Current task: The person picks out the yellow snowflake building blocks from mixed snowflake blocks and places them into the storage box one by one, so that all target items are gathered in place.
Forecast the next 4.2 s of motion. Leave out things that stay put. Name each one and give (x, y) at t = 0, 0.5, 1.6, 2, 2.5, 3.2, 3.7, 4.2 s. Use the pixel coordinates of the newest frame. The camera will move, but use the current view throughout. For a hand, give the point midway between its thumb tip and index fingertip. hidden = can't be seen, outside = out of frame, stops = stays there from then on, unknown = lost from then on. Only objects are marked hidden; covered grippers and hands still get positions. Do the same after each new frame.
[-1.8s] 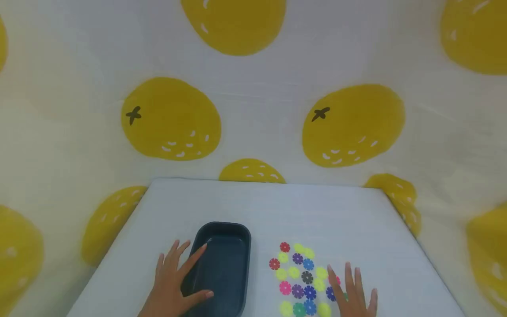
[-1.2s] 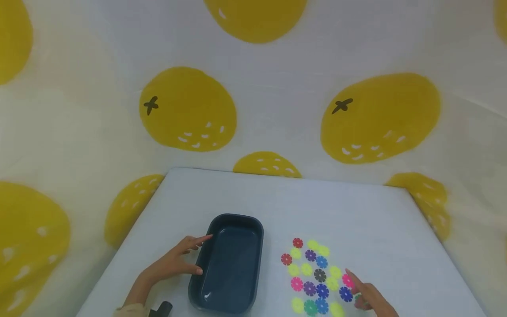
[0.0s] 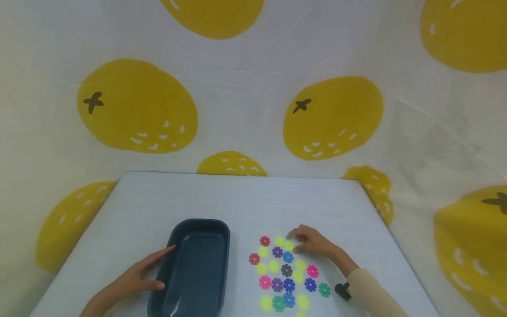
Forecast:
yellow snowflake block: (289, 246) (289, 246) (293, 241) (287, 243) (274, 244) (252, 245) (237, 245) (222, 245)
right hand: (289, 245) (290, 247) (292, 245) (286, 245) (272, 247) (249, 246) (234, 246) (219, 246)

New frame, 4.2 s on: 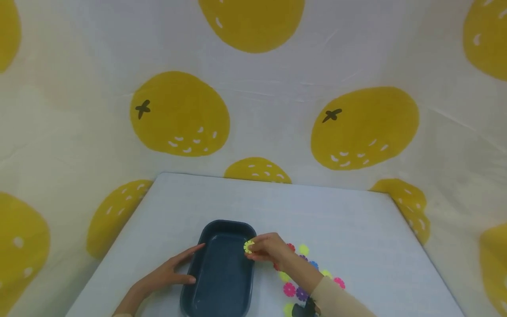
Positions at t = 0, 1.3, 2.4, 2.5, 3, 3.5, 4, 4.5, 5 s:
yellow snowflake block: (250, 247) (218, 238) (216, 228) (216, 229) (214, 236) (215, 241) stops
right hand: (246, 247) (215, 240) (214, 232) (214, 233) (213, 239) (215, 243) (214, 244) (209, 240) (232, 237)

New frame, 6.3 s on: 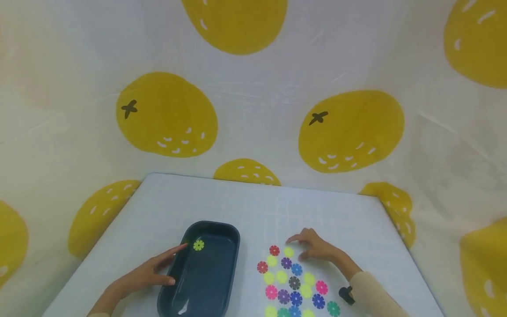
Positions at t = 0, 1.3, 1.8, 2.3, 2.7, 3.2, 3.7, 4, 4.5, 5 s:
yellow snowflake block: (288, 252) (292, 251) (293, 249) (289, 254) (286, 256) (281, 258) (275, 259) (271, 259) (264, 261) (259, 261)
right hand: (292, 253) (291, 256) (289, 256) (287, 257) (284, 260) (280, 262) (273, 263) (268, 263) (262, 264) (255, 262)

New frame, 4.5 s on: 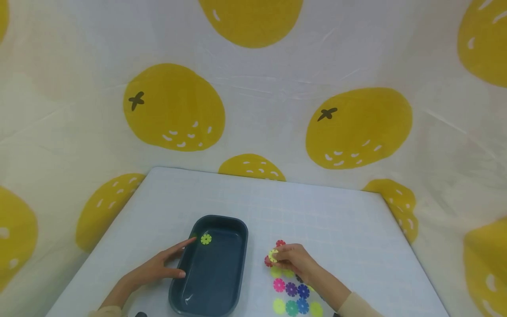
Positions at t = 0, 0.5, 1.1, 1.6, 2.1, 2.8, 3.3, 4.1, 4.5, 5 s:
yellow snowflake block: (273, 255) (268, 255) (263, 256) (259, 255) (254, 256) (243, 253) (238, 255) (228, 252) (223, 248) (221, 246)
right hand: (271, 258) (264, 256) (260, 257) (257, 256) (250, 258) (240, 253) (234, 256) (224, 253) (218, 249) (216, 248)

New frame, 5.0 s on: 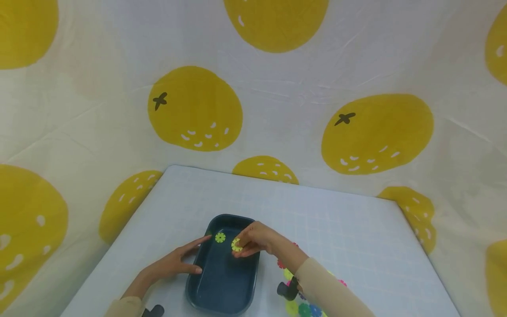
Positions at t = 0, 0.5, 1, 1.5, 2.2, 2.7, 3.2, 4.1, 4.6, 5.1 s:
yellow snowflake block: (237, 245) (229, 244) (222, 244) (216, 241) (215, 244) (213, 249) (216, 249) stops
right hand: (232, 246) (225, 246) (218, 246) (213, 244) (212, 247) (215, 250) (219, 245) (273, 227) (293, 258) (293, 261)

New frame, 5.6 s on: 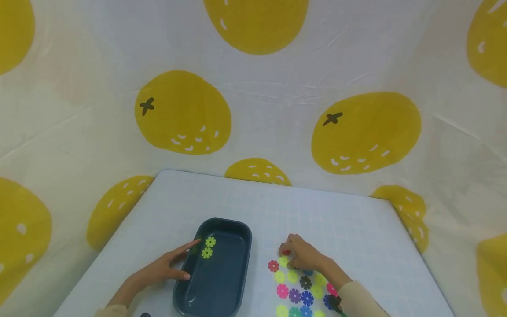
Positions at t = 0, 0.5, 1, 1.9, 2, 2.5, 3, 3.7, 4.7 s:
yellow snowflake block: (284, 261) (286, 260) (285, 257) (282, 259) (281, 259) (280, 260) (277, 260) (274, 261) (267, 262)
right hand: (283, 264) (282, 265) (282, 261) (280, 263) (279, 263) (277, 263) (275, 262) (270, 262) (262, 261)

